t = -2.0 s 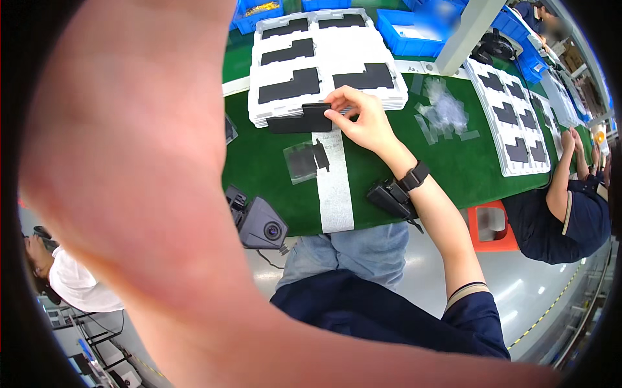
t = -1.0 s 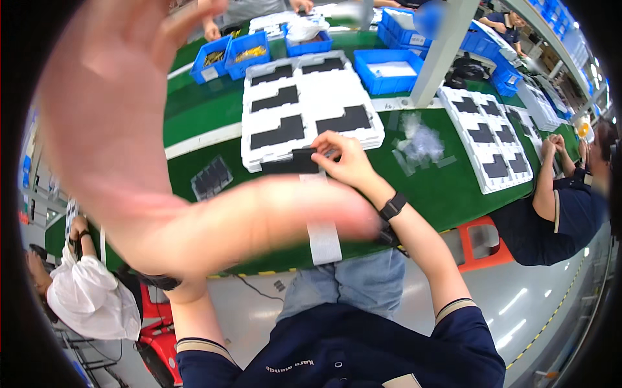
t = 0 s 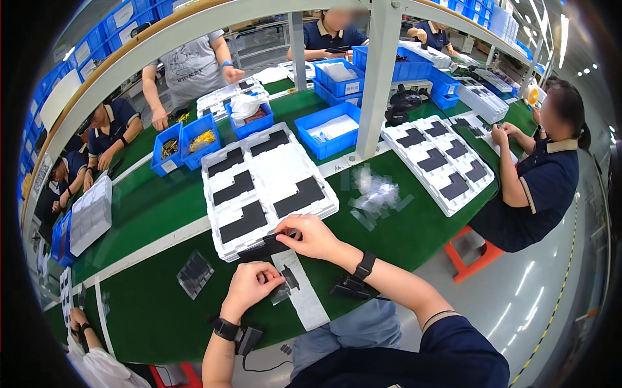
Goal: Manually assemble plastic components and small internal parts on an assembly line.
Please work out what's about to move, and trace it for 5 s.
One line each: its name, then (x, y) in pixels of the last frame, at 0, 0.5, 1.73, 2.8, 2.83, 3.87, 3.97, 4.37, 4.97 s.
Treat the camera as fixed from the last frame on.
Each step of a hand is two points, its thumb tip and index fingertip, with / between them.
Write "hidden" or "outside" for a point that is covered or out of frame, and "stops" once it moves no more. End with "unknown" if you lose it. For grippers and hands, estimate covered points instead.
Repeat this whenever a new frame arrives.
left hand: (281, 281)/(276, 277) (261, 253)/(256, 242) (260, 247)/(257, 239) (267, 252)/(264, 241) (266, 251)/(264, 241) unknown

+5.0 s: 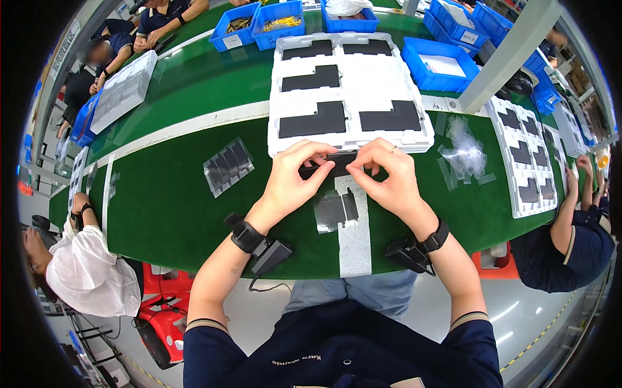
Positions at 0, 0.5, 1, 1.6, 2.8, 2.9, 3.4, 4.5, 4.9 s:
right hand: (354, 167)/(359, 162) (357, 159)/(359, 155) (353, 165)/(353, 159) (353, 160)/(352, 152) (356, 157)/(356, 152) (355, 158)/(354, 152) (354, 152)/(355, 150) (352, 162)/(352, 149) (357, 154)/(356, 147)

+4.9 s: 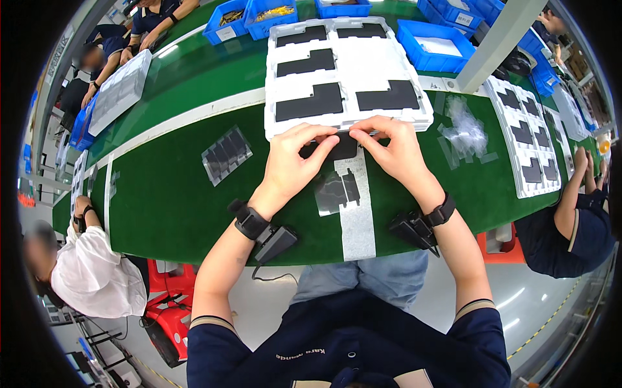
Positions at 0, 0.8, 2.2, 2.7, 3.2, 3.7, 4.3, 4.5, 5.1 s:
black L-shaped battery: (341, 147) (333, 139) (334, 165) (340, 169) (339, 170) (333, 162) (336, 166) (337, 168) (351, 167)
left hand: (333, 140)/(334, 131) (316, 128)/(309, 102) (309, 139)/(320, 150) (313, 140)/(323, 156) (314, 140)/(319, 156) (309, 136)/(316, 151) (311, 137)/(319, 152) (311, 138)/(318, 153) (326, 147)/(330, 159)
right hand: (354, 134)/(354, 127) (358, 137)/(353, 105) (377, 162)/(338, 137) (383, 168)/(342, 144) (383, 170)/(343, 147) (377, 158)/(340, 134) (389, 161)/(343, 138) (388, 160)/(341, 139) (386, 166)/(356, 140)

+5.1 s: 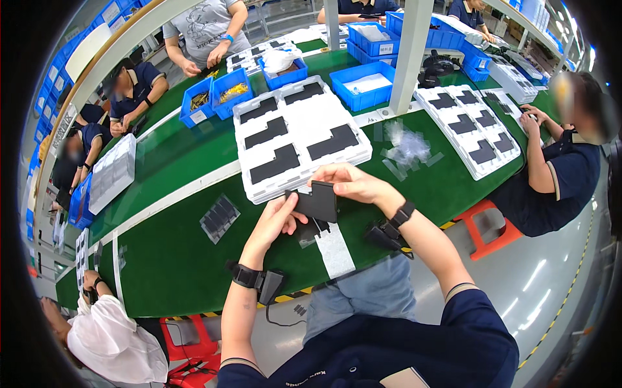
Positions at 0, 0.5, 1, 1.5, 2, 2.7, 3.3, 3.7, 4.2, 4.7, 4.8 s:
black L-shaped battery: (314, 204) (358, 228) (365, 227) (365, 228) (365, 228) (361, 225) (358, 226) (357, 226) (356, 227) (331, 216) (328, 213)
clear film sheet with black adhesive strips: (310, 231) (313, 238) (316, 246) (321, 253) (323, 252) (323, 252) (322, 251) (322, 251) (321, 252) (297, 206) (297, 196)
left hand: (293, 194)/(300, 204) (313, 234)/(313, 220) (324, 240)/(324, 228) (330, 248)/(329, 237) (330, 249)/(329, 237) (330, 248)/(328, 236) (332, 248)/(328, 236) (332, 248)/(329, 236) (334, 246)/(329, 245) (320, 217)/(316, 205) (311, 206)/(307, 195)
right hand: (336, 193)/(311, 182) (363, 255)/(356, 226) (372, 253)/(360, 234) (370, 258)/(362, 243) (364, 257)/(358, 241) (366, 254)/(353, 241) (359, 257)/(350, 245) unknown

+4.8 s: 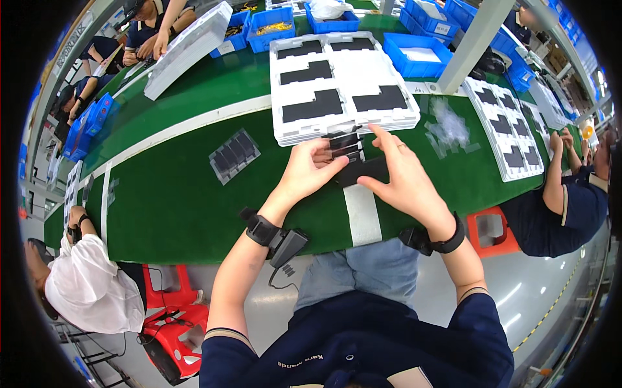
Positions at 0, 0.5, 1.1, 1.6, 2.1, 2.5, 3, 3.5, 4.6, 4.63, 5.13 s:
black L-shaped battery: (363, 172) (351, 160) (346, 160) (343, 159) (348, 168) (347, 170) (344, 165) (345, 161) (340, 175) (340, 172) (341, 165)
clear film sheet with black adhesive strips: (344, 145) (335, 127) (335, 138) (329, 134) (338, 130) (340, 129) (342, 123) (345, 124) (339, 136) stops
left hand: (346, 160)/(342, 148) (334, 148)/(330, 141) (333, 151)/(329, 140) (330, 150)/(325, 141) (337, 155)/(331, 150) (335, 153)/(329, 144) (323, 145)/(323, 141) (331, 146)/(330, 140) (321, 153)/(319, 151) (321, 152)/(319, 150) (317, 145)/(315, 144)
right hand: (363, 177)/(369, 140) (350, 151)/(348, 147) (352, 150)/(353, 149) (352, 156)/(351, 149) (351, 150)/(351, 151) (345, 161)/(355, 161) (344, 158)/(354, 160) (342, 155)/(353, 158) (339, 166)/(347, 159) (342, 162)/(347, 150) (352, 148)/(354, 152)

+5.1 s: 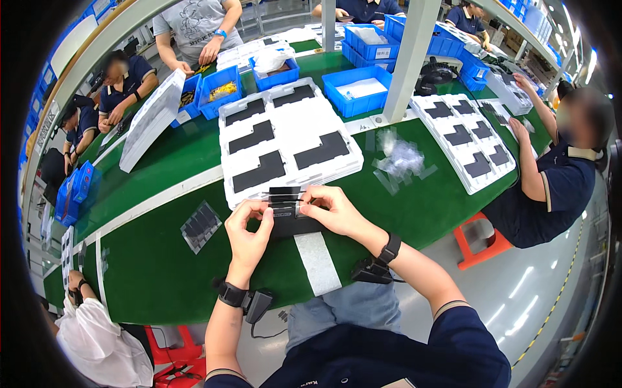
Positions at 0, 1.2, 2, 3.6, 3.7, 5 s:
black L-shaped battery: (293, 224) (299, 212) (299, 223) (301, 244) (298, 244) (294, 205)
clear film sheet with black adhesive strips: (285, 199) (325, 155) stops
left hand: (268, 210)/(265, 209) (284, 216)/(282, 211) (282, 218)/(286, 217) (293, 229)/(290, 235) (290, 227)/(288, 233) (259, 201)/(282, 200)
right hand: (299, 207)/(303, 209) (298, 208)/(295, 195) (301, 212)/(287, 191) (298, 208)/(308, 224) (297, 208)/(307, 225) (313, 184)/(311, 177)

